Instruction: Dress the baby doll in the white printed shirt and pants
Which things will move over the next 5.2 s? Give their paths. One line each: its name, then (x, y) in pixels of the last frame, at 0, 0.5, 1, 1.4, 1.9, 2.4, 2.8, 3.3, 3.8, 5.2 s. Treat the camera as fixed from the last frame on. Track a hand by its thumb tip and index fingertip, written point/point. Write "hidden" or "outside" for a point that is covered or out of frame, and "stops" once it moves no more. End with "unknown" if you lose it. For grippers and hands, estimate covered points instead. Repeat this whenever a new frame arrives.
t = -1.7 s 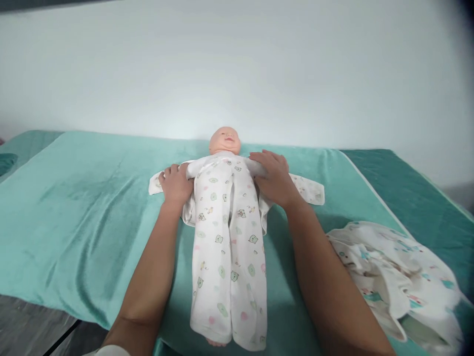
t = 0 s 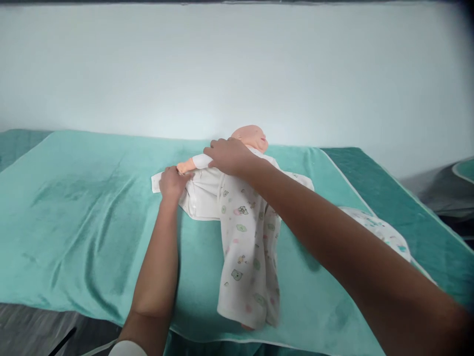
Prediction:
baby doll: (246, 178) (236, 167) (235, 171) (236, 170) (234, 166) (227, 170) (216, 164) (211, 165) (219, 175) (223, 182)
white baby shirt with green and pink print: (205, 195) (195, 201) (192, 197) (192, 202) (267, 206) (266, 201) (260, 197) (260, 194) (257, 197) (258, 184)
white baby pants with green and pink print: (248, 247) (248, 247) (248, 247) (248, 247) (248, 247) (248, 247) (248, 247) (248, 247) (248, 247) (237, 253)
left hand: (191, 173)/(182, 171) (188, 171)/(185, 162) (186, 173)/(181, 166) (188, 176)/(190, 158) (262, 171)/(261, 174) (262, 173)/(262, 171) (244, 161)/(250, 158) (241, 161)/(246, 155) (238, 166)/(238, 162) (215, 191)/(202, 199)
right hand: (210, 163)/(210, 158) (192, 169)/(188, 167) (262, 172)/(258, 158) (276, 175)/(271, 160) (269, 167)/(265, 166) (275, 170)/(269, 167) (279, 174)/(272, 171) (288, 170)/(288, 161) (261, 167)/(256, 162) (241, 186)/(256, 194)

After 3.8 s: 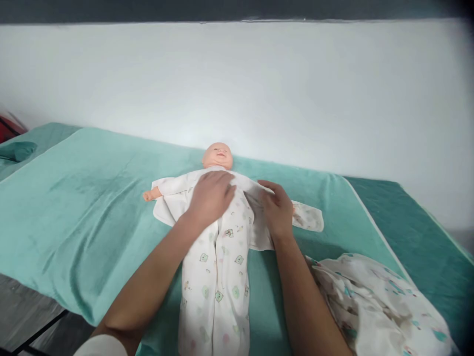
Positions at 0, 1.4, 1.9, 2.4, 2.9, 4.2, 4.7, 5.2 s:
white baby shirt with green and pink print: (258, 221) (262, 206) stops
white baby pants with green and pink print: (216, 265) (216, 282) (216, 289) (219, 266) (219, 277) (214, 290) (211, 302) (219, 313)
left hand: (236, 188)/(238, 182) (209, 208)/(196, 213) (203, 234)/(191, 227) (200, 210)/(196, 212) (201, 229)/(191, 234) (199, 281)/(191, 263) (198, 309)/(190, 275) (204, 335)/(203, 301)
right hand: (264, 191)/(261, 184) (238, 208)/(254, 220) (235, 245)/(244, 232) (240, 224)/(246, 224) (230, 250)/(249, 249) (226, 295)/(237, 271) (224, 329)/(239, 302) (217, 337)/(234, 323)

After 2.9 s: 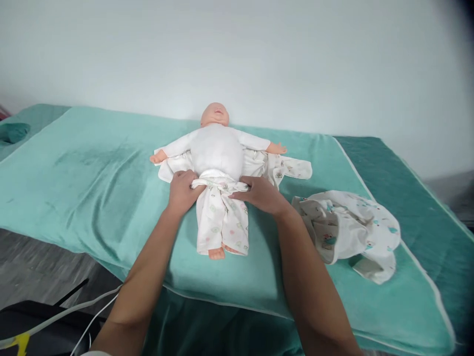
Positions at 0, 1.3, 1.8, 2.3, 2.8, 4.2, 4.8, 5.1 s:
white baby pants with green and pink print: (222, 214) (218, 218) (216, 224) (224, 234) (201, 286) (190, 244) (150, 183) (166, 208)
left hand: (203, 183)/(194, 187) (205, 219)/(197, 207) (206, 236)/(197, 215) (213, 257)/(210, 233) (178, 290)/(197, 256) (126, 187)/(94, 173) (163, 204)/(156, 147) (168, 202)/(167, 178)
right hand: (230, 195)/(246, 193) (229, 224)/(237, 210) (228, 245)/(240, 230) (223, 255)/(236, 246) (210, 319)/(211, 286) (241, 173)/(285, 180) (138, 76)/(156, 94) (197, 156)/(204, 150)

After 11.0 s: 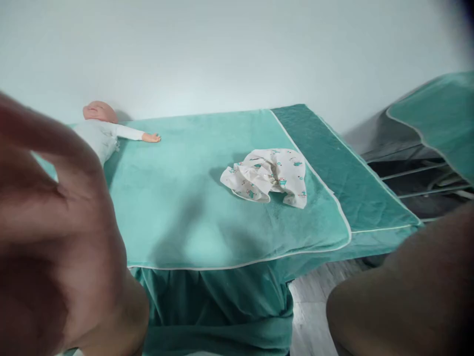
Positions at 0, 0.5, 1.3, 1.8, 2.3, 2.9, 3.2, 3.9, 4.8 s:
white baby shirt with teal print: (278, 172) (278, 172) (274, 173) (240, 163) (227, 155) (237, 159) (227, 158) (200, 152) (199, 151)
white baby pants with teal print: (247, 184) (247, 184) (245, 177) (267, 177) (276, 166) (278, 174) (280, 167) (244, 159) (296, 175)

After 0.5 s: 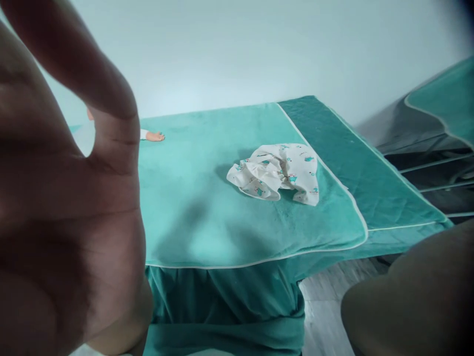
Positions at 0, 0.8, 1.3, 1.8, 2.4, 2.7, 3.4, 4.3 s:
white baby shirt with teal print: (285, 168) (283, 169) (247, 160) (233, 152) (242, 156) (232, 154) (204, 150) (203, 149)
white baby pants with teal print: (254, 181) (252, 174) (276, 173) (284, 162) (287, 169) (289, 162) (251, 156) (307, 171)

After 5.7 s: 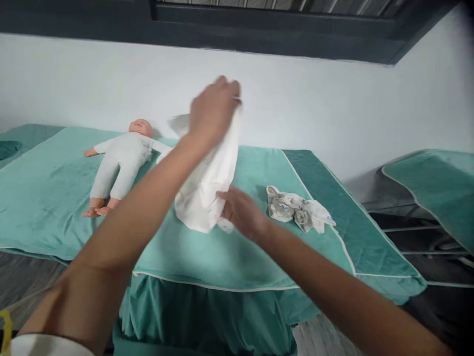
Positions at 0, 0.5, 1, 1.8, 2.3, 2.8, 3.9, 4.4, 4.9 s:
white baby shirt with teal print: (210, 178) (229, 198) (218, 205) (244, 193) (231, 184) (222, 176) (216, 195) (215, 190) (214, 185)
left hand: (233, 105)/(235, 103) (211, 182)/(212, 178) (213, 161)/(217, 165) (217, 145)/(225, 149) (190, 140)/(198, 144) (173, 137)/(175, 134) (199, 172)/(195, 160) (195, 173)/(198, 166) (200, 200)/(204, 196)
right hand: (216, 191)/(213, 191) (214, 210)/(212, 212) (220, 168)/(219, 169) (261, 166)/(267, 165) (268, 163)/(261, 160) (275, 160)/(268, 151) (210, 174)/(218, 162) (213, 172)/(217, 165) (209, 195)/(213, 184)

